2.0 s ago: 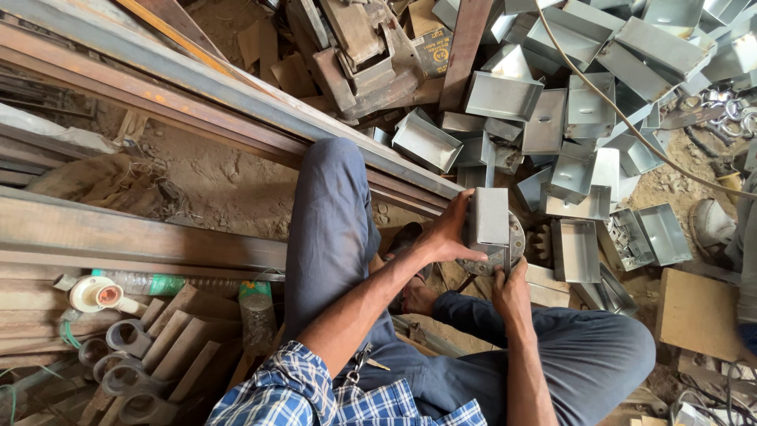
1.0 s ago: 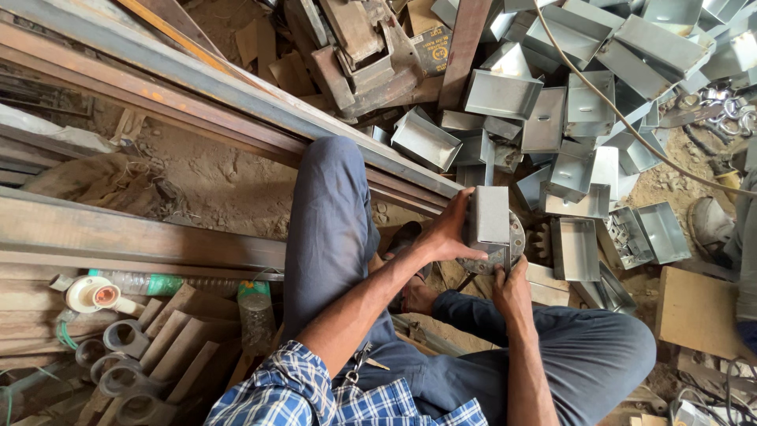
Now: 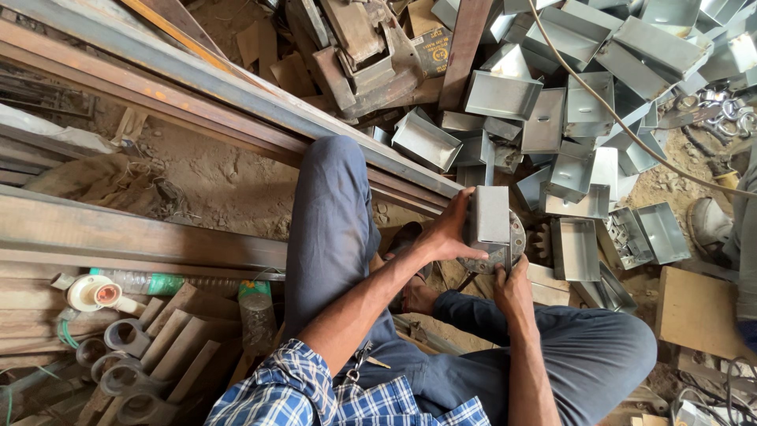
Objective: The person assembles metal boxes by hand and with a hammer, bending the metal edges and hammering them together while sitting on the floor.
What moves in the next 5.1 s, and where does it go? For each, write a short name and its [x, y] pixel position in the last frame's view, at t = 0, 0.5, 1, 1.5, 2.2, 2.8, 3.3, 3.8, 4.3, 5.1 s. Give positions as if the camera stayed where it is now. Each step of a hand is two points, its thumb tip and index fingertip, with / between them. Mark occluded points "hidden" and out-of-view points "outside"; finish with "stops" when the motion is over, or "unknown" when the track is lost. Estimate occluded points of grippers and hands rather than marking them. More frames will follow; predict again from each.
ball-peen hammer: [509, 262] [508, 260] [509, 260] [510, 261] [511, 262] [511, 263] [509, 261] [509, 261] [509, 266] [518, 203]
right hand: [499, 266]/[521, 251] [499, 265]/[521, 250] [500, 264]/[521, 249] [500, 265]/[522, 250] [500, 262]/[519, 248] [500, 260]/[517, 247] [499, 261]/[515, 247] [498, 261]/[513, 249] [499, 265]/[527, 248] [526, 247]/[525, 200]

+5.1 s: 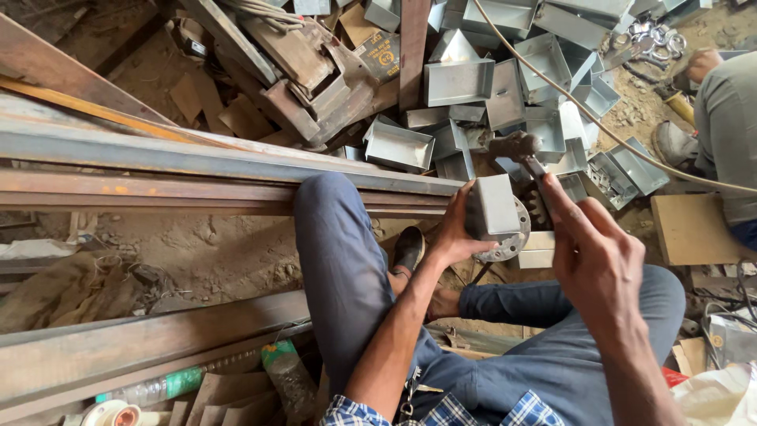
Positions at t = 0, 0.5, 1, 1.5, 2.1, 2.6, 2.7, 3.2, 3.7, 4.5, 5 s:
open rectangular sheet-metal box: [492, 207] [493, 208] [492, 208] [494, 208] [484, 206] [491, 207] [488, 211] [495, 208] [489, 208] [477, 220] [478, 208]
ball-peen hammer: [541, 180] [514, 194] [522, 196] [574, 184] [580, 205] [548, 217] [582, 205] [595, 207] [576, 233] [565, 229] [552, 228]
left hand: [497, 248]/[473, 179] [496, 250]/[472, 182] [496, 249]/[470, 180] [497, 250]/[474, 185] [489, 245]/[464, 181] [492, 250]/[469, 182] [491, 251]/[470, 183] [496, 247]/[472, 179] [474, 229]/[494, 183] [493, 240]/[492, 190] [493, 223]/[479, 184]
right hand: [562, 221]/[550, 174] [528, 228]/[511, 184] [538, 227]/[529, 185] [575, 224]/[580, 183] [581, 240]/[603, 196] [539, 250]/[543, 207] [564, 240]/[580, 197] [577, 240]/[602, 202] [569, 250]/[584, 225] [558, 246]/[570, 219] [546, 250]/[563, 220]

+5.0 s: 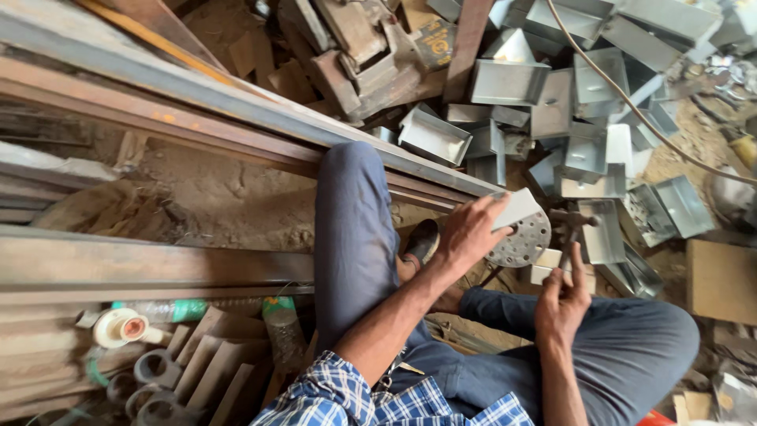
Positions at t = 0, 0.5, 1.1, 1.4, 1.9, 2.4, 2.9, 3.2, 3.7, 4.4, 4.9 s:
ball-peen hammer: [567, 251] [629, 238] [623, 241] [583, 231] [597, 227] [570, 234] [554, 242] [538, 250] [559, 237] [557, 242] [553, 240]
left hand: [508, 233]/[503, 191] [503, 233]/[505, 196] [501, 230]/[501, 197] [499, 231]/[498, 197] [498, 228]/[496, 197] [499, 228]/[499, 195] [498, 228]/[499, 192] [478, 219]/[482, 193] [494, 237]/[495, 227] [508, 222]/[503, 213] [489, 219]/[435, 211]
right hand: [555, 271]/[580, 245] [603, 268]/[630, 243] [601, 271]/[635, 244] [572, 267]/[583, 227] [582, 264]/[593, 229] [564, 264]/[573, 228] [546, 269]/[557, 233] [541, 267]/[554, 241] [546, 260]/[564, 230] [552, 272]/[574, 241] [548, 269]/[559, 233]

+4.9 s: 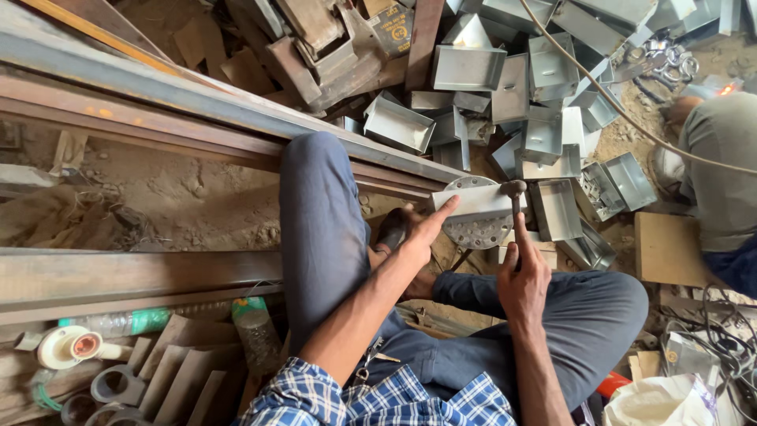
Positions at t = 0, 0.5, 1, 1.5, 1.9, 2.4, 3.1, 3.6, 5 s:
open rectangular sheet-metal box: [478, 202] [475, 203] [477, 197] [483, 215] [474, 209] [456, 172] [456, 172] [457, 173] [464, 176]
ball-peen hammer: [517, 218] [514, 200] [539, 232] [552, 230] [547, 234] [524, 229] [520, 202] [510, 213] [478, 176]
left hand: [457, 202]/[405, 197] [453, 203]/[407, 203] [459, 198]/[412, 167] [491, 226]/[468, 192] [485, 222]/[450, 181] [472, 201]/[431, 153] [470, 208]/[433, 157] [472, 207]/[434, 157] [480, 204]/[444, 154]
right hand: [514, 246]/[522, 210] [520, 227]/[533, 192] [529, 254]/[549, 227] [539, 249]/[559, 226] [536, 246]/[557, 226] [518, 251]/[533, 221] [524, 242]/[529, 201] [520, 247]/[522, 208] [486, 212]/[479, 168]

